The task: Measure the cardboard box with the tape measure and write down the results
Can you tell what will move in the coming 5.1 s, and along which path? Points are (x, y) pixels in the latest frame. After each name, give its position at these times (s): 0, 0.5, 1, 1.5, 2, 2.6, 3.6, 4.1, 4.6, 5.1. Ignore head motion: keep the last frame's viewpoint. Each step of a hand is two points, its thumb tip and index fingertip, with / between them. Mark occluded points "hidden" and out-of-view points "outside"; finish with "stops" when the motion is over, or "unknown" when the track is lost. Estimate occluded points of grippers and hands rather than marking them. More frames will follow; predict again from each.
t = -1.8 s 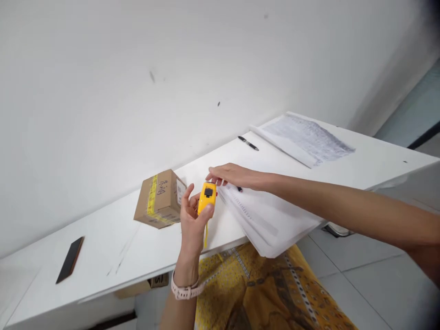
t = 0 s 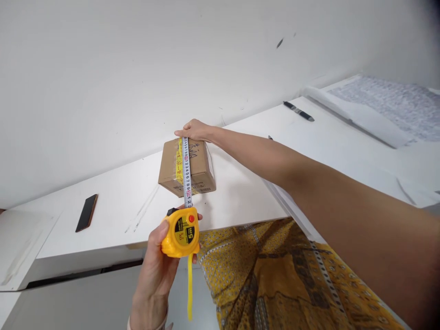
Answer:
yellow tape measure: (181, 232) (137, 245) (124, 171) (140, 168) (141, 169) (140, 170) (148, 227) (196, 282) (157, 223) (154, 196)
cardboard box with yellow tape: (187, 167) (187, 167) (187, 167) (187, 167) (187, 167) (187, 167) (187, 167) (187, 167) (184, 169) (183, 155)
left hand: (169, 218)/(187, 209) (125, 234)/(148, 213) (115, 159)/(121, 161) (131, 157)/(140, 159) (132, 162)/(144, 161) (133, 163)/(144, 160) (151, 229)/(164, 200) (189, 320)/(210, 248) (154, 225)/(157, 208) (151, 198)/(157, 183)
right hand: (175, 134)/(190, 132) (180, 106)/(195, 112) (193, 158)/(203, 162) (185, 164)/(186, 167) (186, 166)/(188, 167) (187, 167)/(188, 167) (187, 172)/(194, 178) (185, 191)/(196, 196) (196, 193)/(179, 163) (177, 127)/(188, 141)

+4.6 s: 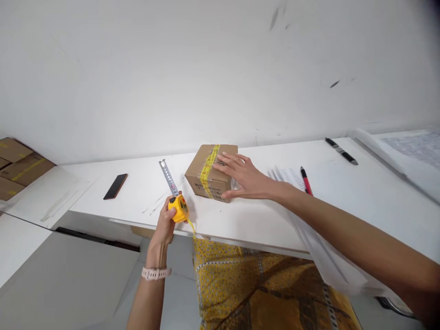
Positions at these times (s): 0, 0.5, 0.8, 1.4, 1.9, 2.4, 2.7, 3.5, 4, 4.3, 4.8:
yellow tape measure: (178, 208) (185, 184) (209, 184) (219, 178) (226, 187) (224, 188) (223, 189) (255, 233) (288, 279) (240, 178) (226, 136)
cardboard box with yellow tape: (211, 171) (215, 159) (216, 151) (215, 151) (215, 150) (215, 150) (215, 151) (222, 154) stops
red pen: (306, 182) (306, 182) (306, 182) (306, 182) (306, 182) (306, 182) (306, 182) (306, 182) (306, 182) (306, 182) (336, 174)
left hand: (177, 208)/(180, 197) (184, 184)/(189, 175) (212, 184)/(216, 173) (221, 172)/(224, 167) (233, 185)/(230, 176) (229, 187)/(228, 176) (228, 187)/(228, 177) unknown
right hand: (220, 194)/(212, 164) (220, 133)/(224, 148) (222, 120)/(215, 122) (221, 126)/(207, 127) (220, 125)/(209, 126) (221, 124)/(211, 127) (222, 124)/(211, 127) (255, 152)/(237, 149) (325, 223)/(323, 243) (334, 169)/(328, 166) (317, 166)/(303, 163)

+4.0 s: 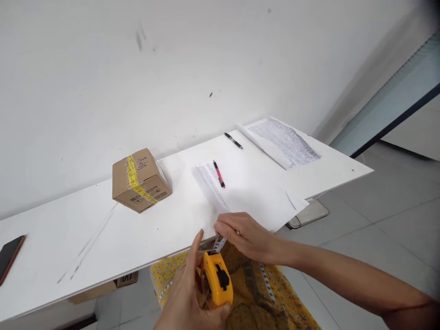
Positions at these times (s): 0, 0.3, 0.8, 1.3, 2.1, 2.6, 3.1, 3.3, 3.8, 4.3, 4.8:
yellow tape measure: (217, 279) (149, 207) (137, 163) stops
red pen: (219, 173) (219, 173) (224, 175) (236, 153) (231, 163) (228, 165) stops
left hand: (220, 303)/(196, 234) (169, 217)/(134, 176) (156, 165)/(146, 147) (238, 211)/(229, 197) (239, 230)/(233, 190) (241, 227)/(233, 190) unknown
right hand: (216, 222)/(222, 238) (223, 169)/(223, 165) (221, 165)/(214, 165) (223, 148)/(224, 155) (218, 170)/(226, 172) stops

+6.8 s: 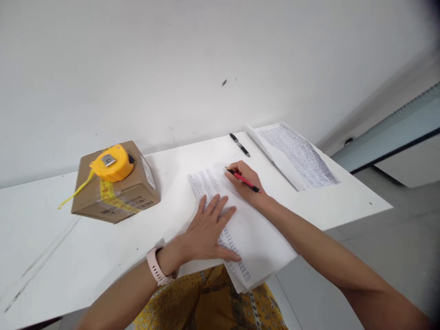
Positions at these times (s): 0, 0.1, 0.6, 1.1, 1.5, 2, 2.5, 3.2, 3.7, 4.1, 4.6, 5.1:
yellow tape measure: (113, 162) (113, 162) (117, 164) (120, 193) (135, 231) outside outside (114, 322) outside outside outside outside
cardboard box with yellow tape: (115, 184) (115, 184) (115, 184) (115, 201) (117, 213) (120, 255) (148, 253) (158, 226) stops
red pen: (243, 180) (236, 187) (222, 239) stops
left hand: (245, 266)/(238, 210) (245, 259)/(237, 210) (131, 174)/(103, 152) (130, 216)/(115, 186) (144, 261)/(120, 226) outside outside/(81, 329) unknown
right hand: (230, 176)/(230, 177) (233, 177)/(225, 175) (233, 176)/(225, 171) (227, 177)/(219, 175) (109, 176)/(107, 159) (142, 283)/(121, 262) (143, 249)/(159, 203) outside/(119, 323) (122, 170)/(160, 175) (152, 156)/(170, 163) (144, 170)/(163, 172) (152, 154)/(170, 164)

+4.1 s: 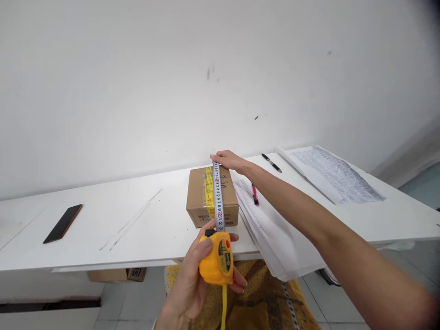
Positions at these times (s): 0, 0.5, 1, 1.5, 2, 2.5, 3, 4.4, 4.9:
yellow tape measure: (217, 258) (233, 279) (210, 271) (147, 197) (162, 195) (172, 197) (172, 197) (178, 232) (199, 209)
cardboard box with yellow tape: (212, 196) (212, 196) (212, 196) (212, 196) (212, 196) (212, 196) (212, 196) (209, 190) (204, 176)
left hand: (208, 236)/(220, 222) (218, 251)/(230, 231) (203, 247)/(218, 236) (146, 186)/(159, 187) (160, 183)/(173, 186) (170, 183)/(182, 187) (170, 185)/(182, 188) (178, 232)/(182, 213) (199, 202)/(205, 194)
right hand: (208, 158)/(218, 163) (204, 165)/(214, 169) (210, 156)/(219, 163) (233, 174)/(239, 180) (224, 183)/(227, 189) (225, 185)/(227, 190) (226, 184)/(231, 193) (222, 181)/(221, 174) (212, 153)/(208, 157)

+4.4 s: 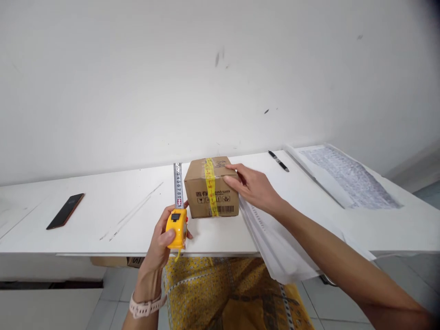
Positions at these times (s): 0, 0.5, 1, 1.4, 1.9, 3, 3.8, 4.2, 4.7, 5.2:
yellow tape measure: (177, 228) (200, 205) (202, 201) (209, 213) (205, 213) (190, 263) (387, 284) (284, 231) (263, 229) (263, 231)
cardboard box with yellow tape: (211, 187) (206, 173) (205, 173) (205, 172) (206, 172) (194, 179) stops
red pen: (259, 196) (259, 196) (259, 196) (259, 196) (259, 196) (259, 196) (259, 196) (259, 196) (263, 188) (280, 181)
left hand: (177, 231)/(182, 210) (200, 200)/(206, 192) (203, 196)/(208, 190) (213, 214)/(211, 201) (206, 214)/(210, 198) (186, 281)/(191, 237) outside/(355, 229) (300, 236)/(280, 216) (275, 238)/(261, 216) (275, 238)/(259, 216)
right hand: (225, 179)/(224, 171) (216, 149)/(211, 152) (217, 149)/(202, 150) (216, 148)/(203, 150) (217, 149)/(204, 150) (212, 192)/(201, 181) (389, 233)/(376, 214) (307, 190)/(296, 189) (267, 181)/(264, 187) (260, 187)/(269, 190)

